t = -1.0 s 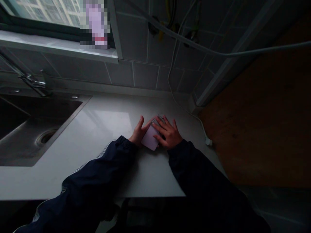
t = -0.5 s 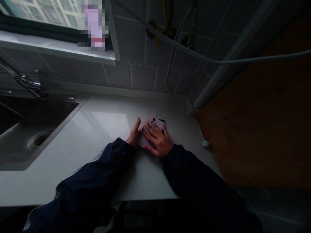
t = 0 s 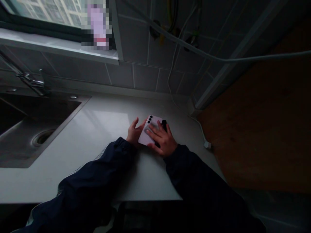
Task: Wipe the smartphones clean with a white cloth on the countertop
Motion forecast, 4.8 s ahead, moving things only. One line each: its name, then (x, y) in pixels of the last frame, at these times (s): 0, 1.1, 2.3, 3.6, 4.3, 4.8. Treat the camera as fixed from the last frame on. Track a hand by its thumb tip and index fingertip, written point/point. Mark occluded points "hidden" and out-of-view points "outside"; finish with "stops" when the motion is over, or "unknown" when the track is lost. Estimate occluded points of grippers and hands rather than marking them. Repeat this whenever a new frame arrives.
pink smartphone: (150, 131) (149, 125) (154, 121) (151, 133) stops
white cloth: (149, 129) (152, 132) (154, 138) (160, 122) (158, 124) (152, 133)
left hand: (139, 118)/(153, 117) (138, 116)/(149, 112) (134, 114)/(144, 110) (141, 118)/(156, 119) (145, 118)/(155, 119) (141, 117)/(153, 121)
right hand: (149, 144)/(147, 130) (153, 141)/(149, 130) (156, 129)/(154, 130) (161, 129)/(157, 121) (159, 131)/(155, 123) (151, 144)/(145, 136)

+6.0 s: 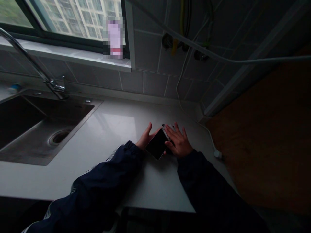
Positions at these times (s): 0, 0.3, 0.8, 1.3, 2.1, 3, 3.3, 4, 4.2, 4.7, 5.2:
pink smartphone: (158, 143) (157, 141) (158, 145) (158, 139) (156, 139) (153, 130) (151, 131) (150, 134) (151, 136) stops
white cloth: (167, 131) (158, 140) (163, 135) (150, 150) (152, 150) (173, 139) (173, 142) (171, 141) (172, 141) (169, 141) (169, 143)
left hand: (152, 123)/(168, 127) (149, 124)/(165, 127) (150, 123)/(168, 130) (148, 123)/(166, 129) (147, 122)/(164, 127) (142, 119)/(156, 121) (150, 119)/(152, 121) (153, 126)/(146, 118) (152, 125)/(147, 119) (159, 137)/(150, 121) (158, 139)/(152, 123)
right hand: (164, 142)/(163, 128) (155, 155)/(152, 138) (160, 145)/(157, 133) (149, 165)/(144, 149) (153, 160)/(149, 146) (174, 132)/(173, 137) (174, 132)/(176, 141) (172, 132)/(174, 139) (172, 132)/(174, 140) (170, 133)/(172, 140) (169, 134)/(171, 141)

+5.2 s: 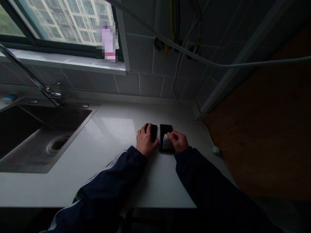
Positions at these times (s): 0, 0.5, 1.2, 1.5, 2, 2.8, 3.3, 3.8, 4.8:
black smartphone: (167, 138) (167, 138) (170, 139) (173, 139) (167, 138) (167, 141) (166, 140) (167, 143) (167, 145)
white cloth: (168, 142) (177, 134) (174, 135) (174, 136) (171, 137) (183, 123) (168, 133) (166, 126) (169, 130)
left hand: (156, 139)/(150, 123) (161, 137)/(157, 123) (163, 138)/(164, 126) (162, 136)/(164, 126) (164, 134)/(170, 131) (162, 134)/(174, 136) (152, 129)/(168, 129) (157, 131)/(171, 131) (160, 132)/(172, 132)
right hand: (167, 133)/(169, 140) (181, 125)/(178, 128) (177, 126)/(175, 130) (177, 126)/(176, 130) (174, 126)/(171, 129) (185, 123)/(182, 123) (171, 135)/(166, 135) (168, 136)/(165, 127) (170, 139)/(166, 127)

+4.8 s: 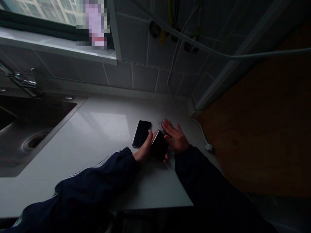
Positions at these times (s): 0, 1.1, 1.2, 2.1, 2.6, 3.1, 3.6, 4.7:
black smartphone: (161, 143) (159, 139) (159, 138) (162, 143) (160, 137) (160, 139) (162, 140) (161, 135)
white cloth: (163, 127) (162, 135) (160, 140) (162, 127) (152, 141) (158, 131) (165, 122) (163, 133)
left hand: (153, 129)/(166, 129) (146, 127)/(161, 127) (144, 127)/(160, 127) (152, 130)/(163, 129) (145, 129)/(160, 128) (148, 128)/(161, 127) (159, 136)/(163, 126) (147, 127)/(163, 129)
right hand: (164, 136)/(161, 124) (166, 138)/(160, 137) (165, 144)/(159, 143) (163, 142)/(158, 127) (156, 158)/(148, 144) (160, 143)/(156, 131) (162, 140)/(164, 122) (168, 143)/(161, 138)

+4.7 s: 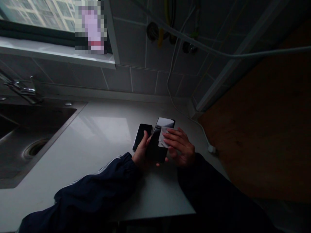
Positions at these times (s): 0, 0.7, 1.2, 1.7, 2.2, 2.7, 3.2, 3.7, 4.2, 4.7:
black smartphone: (161, 139) (162, 137) (166, 144) (158, 137) (163, 141) (160, 137) (161, 138) (164, 144) (159, 137) (160, 137)
white cloth: (164, 137) (165, 127) (165, 129) (160, 145) (167, 126) (163, 142) (160, 141) (165, 128) (158, 143) (156, 144)
left hand: (147, 131)/(164, 133) (153, 134)/(169, 139) (163, 145)/(167, 136) (150, 134)/(165, 138) (157, 138)/(165, 134) (151, 135)/(159, 132) (152, 135)/(159, 132) (159, 140)/(166, 135) (152, 136)/(157, 131) (147, 130)/(161, 132)
right hand: (169, 148)/(162, 143) (166, 144)/(164, 129) (167, 151)/(164, 132) (164, 152)/(158, 145) (168, 140)/(167, 126) (166, 147)/(160, 145) (161, 151)/(156, 143) (165, 146)/(165, 127) (158, 156)/(153, 146) (158, 155)/(152, 146)

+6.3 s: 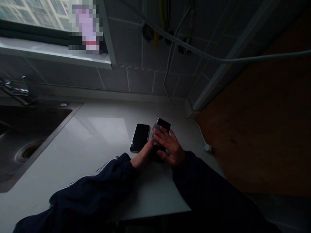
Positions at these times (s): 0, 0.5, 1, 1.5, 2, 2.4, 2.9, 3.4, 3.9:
black smartphone: (160, 140) (159, 141) (160, 140) (161, 140) (165, 146) (163, 142) (156, 138) (157, 139) (158, 139)
white cloth: (155, 134) (162, 128) (158, 137) (164, 127) (164, 124) (157, 135) (162, 129) (164, 129) (163, 136)
right hand: (158, 152)/(154, 135) (162, 143)/(159, 129) (162, 144)/(156, 138) (166, 138)/(165, 125) (166, 147)/(165, 126) (167, 152)/(156, 139) (168, 139)/(165, 128) (168, 135)/(167, 127) (164, 137)/(164, 135)

